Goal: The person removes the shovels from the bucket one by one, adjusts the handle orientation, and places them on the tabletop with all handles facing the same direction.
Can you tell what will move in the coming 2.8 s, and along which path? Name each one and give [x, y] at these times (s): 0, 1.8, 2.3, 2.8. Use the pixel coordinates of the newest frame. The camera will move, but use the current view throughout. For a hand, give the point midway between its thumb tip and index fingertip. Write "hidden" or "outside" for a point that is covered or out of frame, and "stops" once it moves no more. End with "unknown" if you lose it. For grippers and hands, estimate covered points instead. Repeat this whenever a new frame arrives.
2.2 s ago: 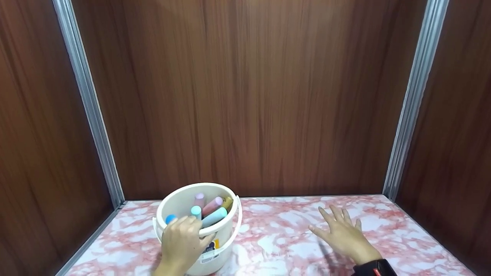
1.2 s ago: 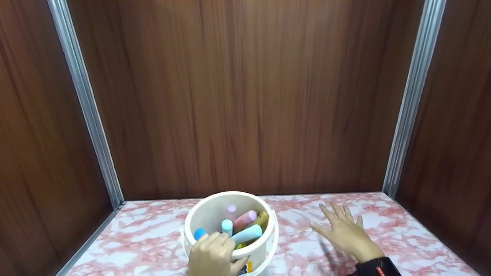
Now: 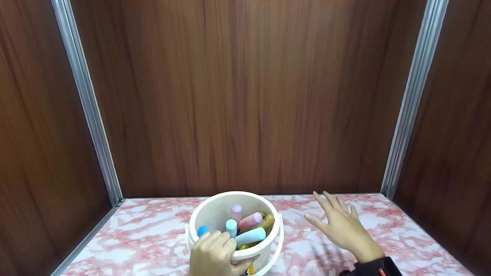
purple shovel with pink handle: [236, 213] hidden [253, 202] [274, 186]
right hand: [313, 201] [249, 212] [264, 194] [282, 184]

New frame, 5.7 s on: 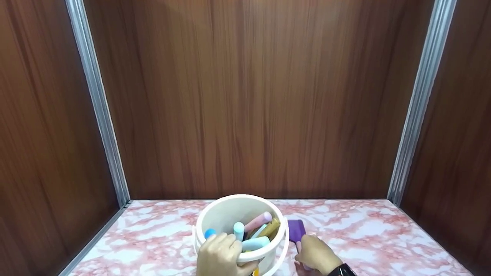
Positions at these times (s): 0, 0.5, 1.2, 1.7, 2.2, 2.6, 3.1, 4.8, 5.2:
purple shovel with pink handle: [298, 242] [296, 239] [292, 236] [290, 235] [289, 235] [288, 240] stops
purple shovel with pink handle: [257, 222] [257, 222] [257, 222] [257, 222] [257, 222] [257, 222] [257, 222] hidden [253, 199]
right hand: [302, 253] [301, 253] [303, 252] [299, 251] [299, 251] [302, 236] [284, 196] [256, 217] [264, 197]

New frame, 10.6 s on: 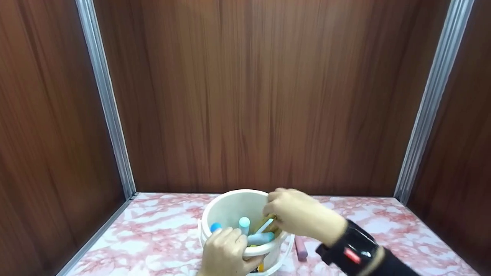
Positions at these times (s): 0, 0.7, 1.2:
right hand: [277, 219] [271, 230] unknown

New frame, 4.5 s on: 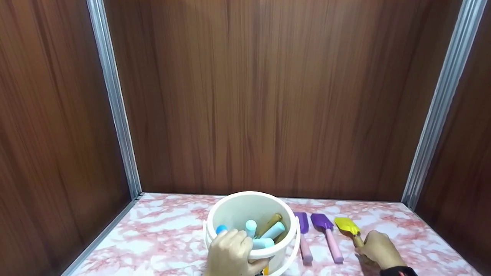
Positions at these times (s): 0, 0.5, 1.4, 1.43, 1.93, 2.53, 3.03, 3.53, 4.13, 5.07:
light blue shovel: [274, 231] [274, 231] [274, 231] [274, 231] [274, 231] hidden hidden hidden [274, 227] [310, 197]

